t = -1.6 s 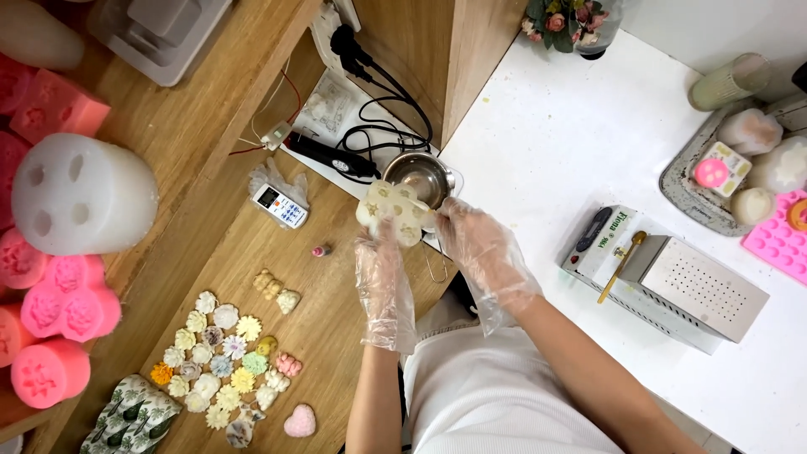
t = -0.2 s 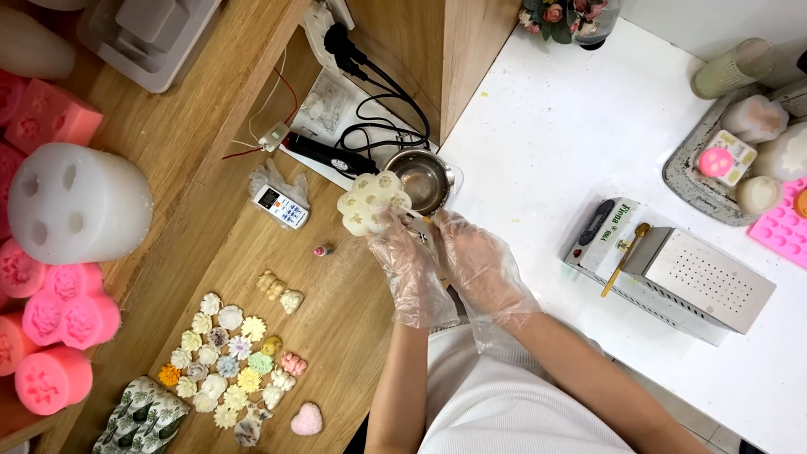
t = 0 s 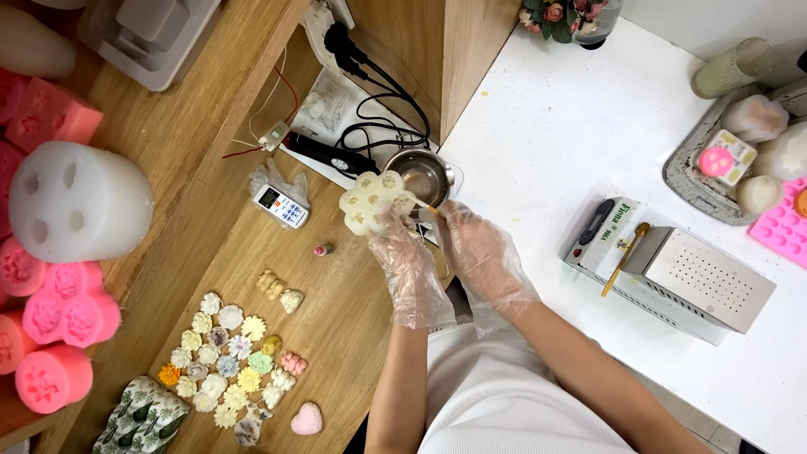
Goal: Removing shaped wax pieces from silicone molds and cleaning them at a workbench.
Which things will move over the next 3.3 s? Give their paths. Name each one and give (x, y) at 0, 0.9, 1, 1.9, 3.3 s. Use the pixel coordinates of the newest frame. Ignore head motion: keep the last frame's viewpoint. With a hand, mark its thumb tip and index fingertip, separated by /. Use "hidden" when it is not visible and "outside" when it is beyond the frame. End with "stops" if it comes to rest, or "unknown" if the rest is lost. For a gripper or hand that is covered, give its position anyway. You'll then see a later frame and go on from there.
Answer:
cream flower-shaped silicone mold: (376, 203) (375, 203) (375, 203) (393, 202) (391, 204)
left hand: (409, 233)/(386, 214) (392, 215)/(386, 219) (389, 213)/(388, 217) (379, 207)/(387, 209) (391, 210)/(398, 211)

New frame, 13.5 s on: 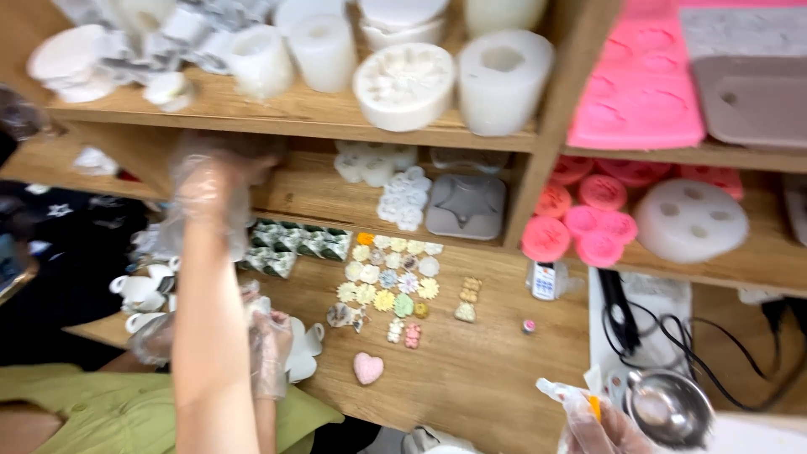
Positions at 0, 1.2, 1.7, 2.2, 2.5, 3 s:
yellow-handled craft knife: (594, 402) outside outside outside outside outside
right hand: (576, 406)/(564, 400) outside outside outside outside outside

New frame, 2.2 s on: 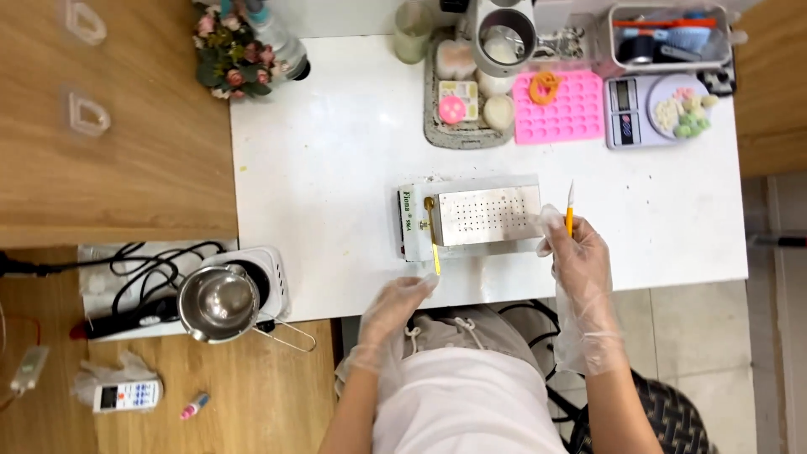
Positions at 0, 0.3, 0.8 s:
yellow-handled craft knife: (569, 216) (555, 249) (351, 285)
long gold spoon: (434, 236) (439, 224) (298, 258)
left hand: (433, 283)/(425, 287) (460, 254)/(466, 273) (322, 302)/(342, 296)
right hand: (548, 217)/(547, 229) (542, 250)/(531, 258) (359, 293)/(360, 281)

